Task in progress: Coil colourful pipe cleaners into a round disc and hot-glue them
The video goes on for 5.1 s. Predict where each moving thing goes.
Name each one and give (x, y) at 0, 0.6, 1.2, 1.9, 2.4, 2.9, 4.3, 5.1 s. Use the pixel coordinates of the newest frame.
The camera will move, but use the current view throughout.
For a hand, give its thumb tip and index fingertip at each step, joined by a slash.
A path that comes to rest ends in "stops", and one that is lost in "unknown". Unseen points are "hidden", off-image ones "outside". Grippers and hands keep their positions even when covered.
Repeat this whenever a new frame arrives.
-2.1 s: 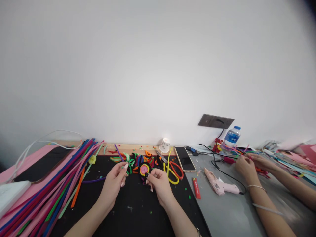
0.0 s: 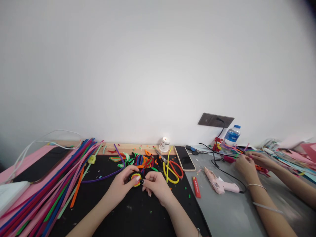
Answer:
pink, yellow and black coiled pipe cleaner disc: (136, 180) (138, 182) (139, 184) (139, 187) (137, 181) stops
pink hot glue gun: (218, 183) (218, 183) (218, 183) (218, 183) (218, 183) (216, 182) (162, 174) (162, 174)
left hand: (139, 177)/(139, 173) (141, 178)/(140, 174) (141, 180)/(141, 175) (141, 184)/(143, 180) (140, 177)/(139, 173) stops
right hand: (142, 180)/(145, 185) (147, 173)/(148, 174) (147, 172)/(148, 176) (147, 172)/(148, 178) (204, 174)/(199, 166) (228, 190)/(216, 178) (159, 182)/(159, 181) (158, 183)/(159, 181)

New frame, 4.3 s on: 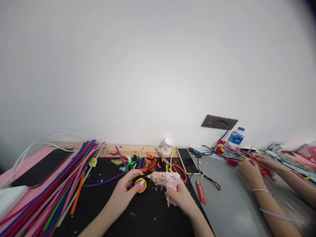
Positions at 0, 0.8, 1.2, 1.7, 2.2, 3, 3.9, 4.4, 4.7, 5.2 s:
pink hot glue gun: (167, 180) (167, 180) (167, 180) (167, 181) (168, 181) (169, 180) (168, 182) (169, 183) (188, 179) (218, 177)
right hand: (163, 188)/(163, 185) (163, 188)/(162, 186) (163, 188)/(163, 183) (163, 189)/(163, 187) (164, 189)/(164, 183) (164, 188)/(164, 182) (164, 190)/(163, 185) (165, 193)/(165, 186) (182, 185)/(182, 183) (213, 181)/(212, 178)

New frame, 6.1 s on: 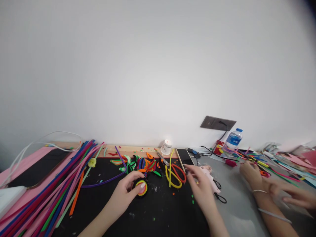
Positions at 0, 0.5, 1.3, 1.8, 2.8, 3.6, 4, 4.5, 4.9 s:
pink, yellow and black coiled pipe cleaner disc: (142, 188) (142, 189) (141, 187) (140, 184) stops
left hand: (143, 183)/(144, 178) (143, 186)/(145, 181) (143, 183)/(144, 179) (141, 181)/(141, 177) stops
right hand: (190, 174)/(185, 167) (155, 178)/(148, 179) (155, 180)/(149, 180) (154, 182)/(146, 180) (150, 186)/(144, 179) (151, 186)/(145, 182) (147, 186)/(145, 186) (149, 185)/(149, 178) (149, 185)/(146, 185)

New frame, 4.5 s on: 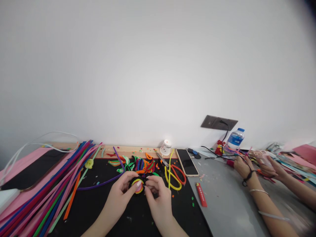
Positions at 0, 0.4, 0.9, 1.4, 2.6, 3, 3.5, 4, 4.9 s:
pink, yellow and black coiled pipe cleaner disc: (138, 186) (137, 186) (138, 186) (139, 187) (141, 188) (140, 190) stops
left hand: (139, 182)/(138, 177) (139, 182)/(138, 177) (139, 182)/(138, 178) (140, 182)/(139, 177) (140, 185)/(142, 178) (140, 186)/(142, 181) (140, 186)/(142, 184) (140, 188)/(143, 188) (140, 188)/(145, 189)
right hand: (147, 187)/(147, 180) (147, 187)/(144, 187) (145, 188)/(145, 189) (146, 187)/(146, 187) (149, 186)/(147, 186) (148, 187)/(146, 186) (147, 185)/(146, 183) (147, 185)/(148, 187) (149, 183)/(150, 191)

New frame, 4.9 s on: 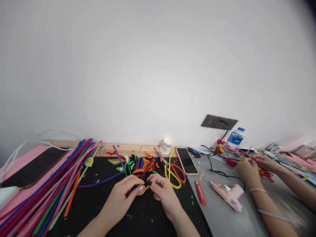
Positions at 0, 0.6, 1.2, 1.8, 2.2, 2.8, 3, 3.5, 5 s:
left hand: (140, 186)/(145, 188) (140, 188)/(147, 189) (142, 188)/(147, 190) (141, 188)/(144, 190) (142, 186)/(143, 185) (142, 182)/(141, 181) (142, 181)/(141, 179) (142, 180)/(140, 178) (142, 182)/(142, 181)
right hand: (149, 182)/(150, 190) (150, 184)/(149, 189) (148, 182)/(151, 188) (147, 183)/(146, 185) (150, 181)/(150, 180) (150, 190)/(145, 181) (150, 189)/(145, 181) (150, 191)/(146, 178) (147, 186)/(147, 181)

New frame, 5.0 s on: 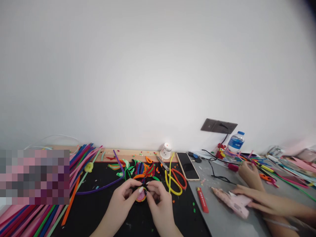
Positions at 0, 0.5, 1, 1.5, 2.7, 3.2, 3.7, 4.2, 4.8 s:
pink, yellow and black coiled pipe cleaner disc: (141, 195) (142, 196) (146, 191) (143, 195) (147, 190) (147, 189) (146, 190) stops
left hand: (142, 188)/(142, 187) (142, 189)/(142, 186) (136, 181)/(137, 179) (143, 189)/(143, 185) (142, 189)/(142, 181) (143, 191)/(143, 181) (142, 190)/(144, 182) (140, 194)/(145, 184) (140, 194)/(146, 185)
right hand: (147, 192)/(147, 187) (148, 191)/(146, 193) (151, 186)/(151, 188) (149, 189)/(148, 191) (151, 186)/(153, 185) (151, 185)/(153, 185) (150, 187)/(153, 187) (153, 183)/(151, 188) (153, 184)/(151, 189)

